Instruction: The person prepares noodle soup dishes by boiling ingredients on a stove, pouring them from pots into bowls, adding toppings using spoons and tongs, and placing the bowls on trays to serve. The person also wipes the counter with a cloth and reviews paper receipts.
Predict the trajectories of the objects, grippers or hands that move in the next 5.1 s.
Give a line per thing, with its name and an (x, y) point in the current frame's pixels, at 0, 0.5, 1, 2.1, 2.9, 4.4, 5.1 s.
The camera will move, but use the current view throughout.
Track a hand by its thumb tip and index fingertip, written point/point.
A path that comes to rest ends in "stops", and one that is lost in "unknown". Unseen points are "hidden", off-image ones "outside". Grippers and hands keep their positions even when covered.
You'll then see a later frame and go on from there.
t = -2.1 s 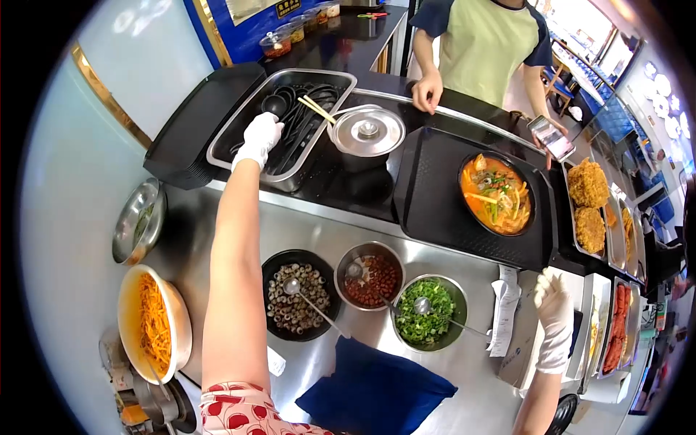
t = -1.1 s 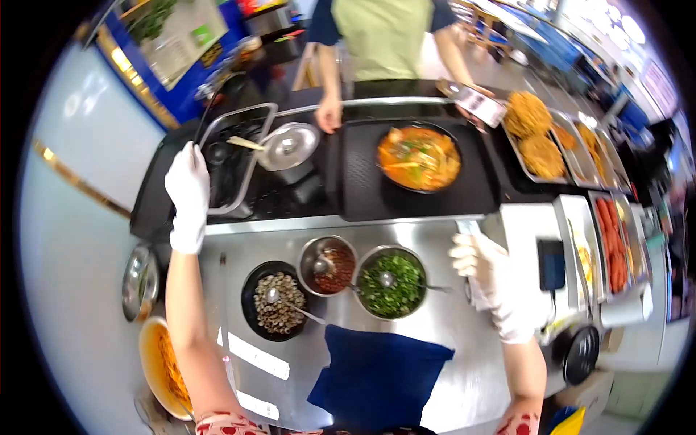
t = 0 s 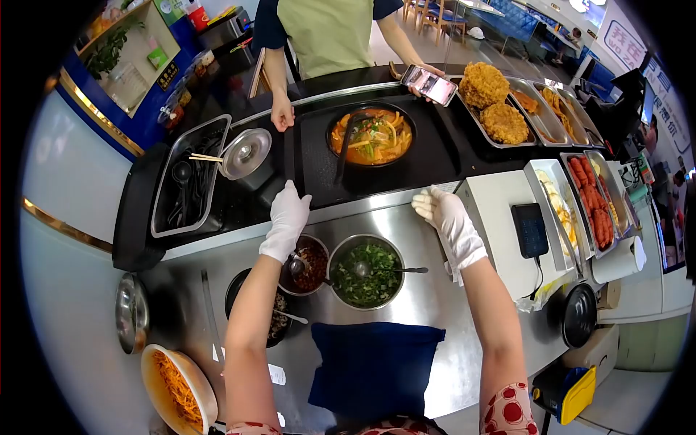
black serving tray: (375, 147) (367, 139) (334, 151) (334, 151) (334, 151) hidden hidden
black bowl of noodle soup: (371, 136) (364, 126) (333, 136) (333, 136) (333, 136) hidden hidden
long paper receipt: (273, 373) (273, 373) (273, 373) (273, 373) (229, 383) (446, 380) (472, 329)
left hand: (306, 198)/(290, 185) (300, 184)/(285, 169) (250, 221)/(249, 220) outside (263, 434)/(265, 428) (429, 364)/(440, 350) (459, 309)/(460, 296)
right hand: (432, 185)/(420, 192) (429, 178)/(419, 186) (437, 215)/(425, 220) (278, 404)/(277, 395) (260, 403)/(260, 392) (457, 375)/(455, 352) (474, 336)/(480, 302)

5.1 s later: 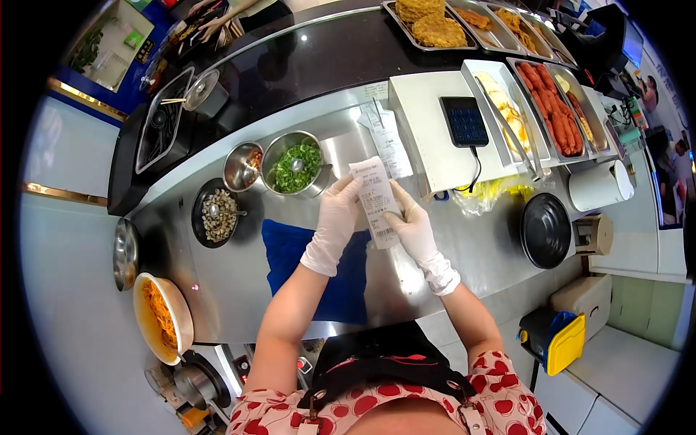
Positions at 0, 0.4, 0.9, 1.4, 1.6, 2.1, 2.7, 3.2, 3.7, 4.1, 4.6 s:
long paper receipt: (376, 202) (379, 190) (379, 181) (408, 175) (415, 170) (383, 189) (375, 121) (375, 108) stops
short paper receipt: hidden hidden (359, 154) (349, 179) (347, 173) (376, 178) (364, 106) (368, 92) (373, 92) (373, 95) (372, 106)
left hand: (359, 180)/(364, 170) (358, 162)/(349, 150) (353, 162)/(348, 145) (335, 174)/(326, 154) (337, 176)/(322, 148) (364, 170)/(343, 150) (359, 104)/(340, 87) (369, 91)/(344, 78) (373, 91)/(349, 79) (372, 91)/(349, 85) (379, 111)/(362, 105)
right hand: (387, 216)/(393, 180) (388, 201)/(394, 168) (388, 196)/(389, 169) (410, 179)/(406, 166) (415, 177)/(409, 166) (389, 192)/(385, 190) (389, 133)/(390, 101) (389, 105)/(383, 86) (393, 106)/(385, 91) (391, 110)/(382, 94) (385, 123)/(386, 123)

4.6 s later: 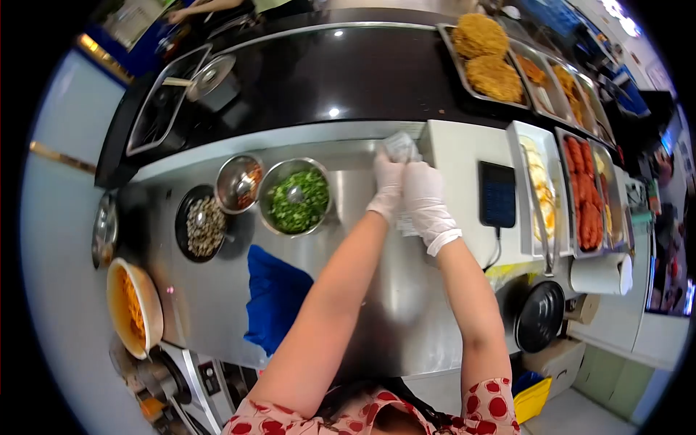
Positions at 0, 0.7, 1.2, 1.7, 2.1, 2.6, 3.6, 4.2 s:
long paper receipt: (402, 154) (403, 211) stops
short paper receipt: (400, 148) (405, 174) stops
steel bowl of chopped green onions: (295, 197) (296, 195) (304, 161) stops
blue cleaning cloth: (282, 301) (282, 301) (282, 301) (301, 315) (283, 275) (295, 236) (391, 268) (396, 299)
left hand: (406, 154)/(388, 141) (285, 242)/(285, 225) (303, 232)/(301, 219) (280, 313)/(277, 299) (250, 273)/(244, 259) (272, 237)/(267, 215) (373, 276)/(382, 267) (372, 284)/(383, 280)
right hand: (411, 175)/(411, 173) (370, 273)/(372, 265) (376, 279)/(377, 269) (336, 320)/(335, 303) (312, 268)/(315, 253) (280, 241)/(280, 214) (407, 281)/(406, 259) (424, 313)/(426, 299)

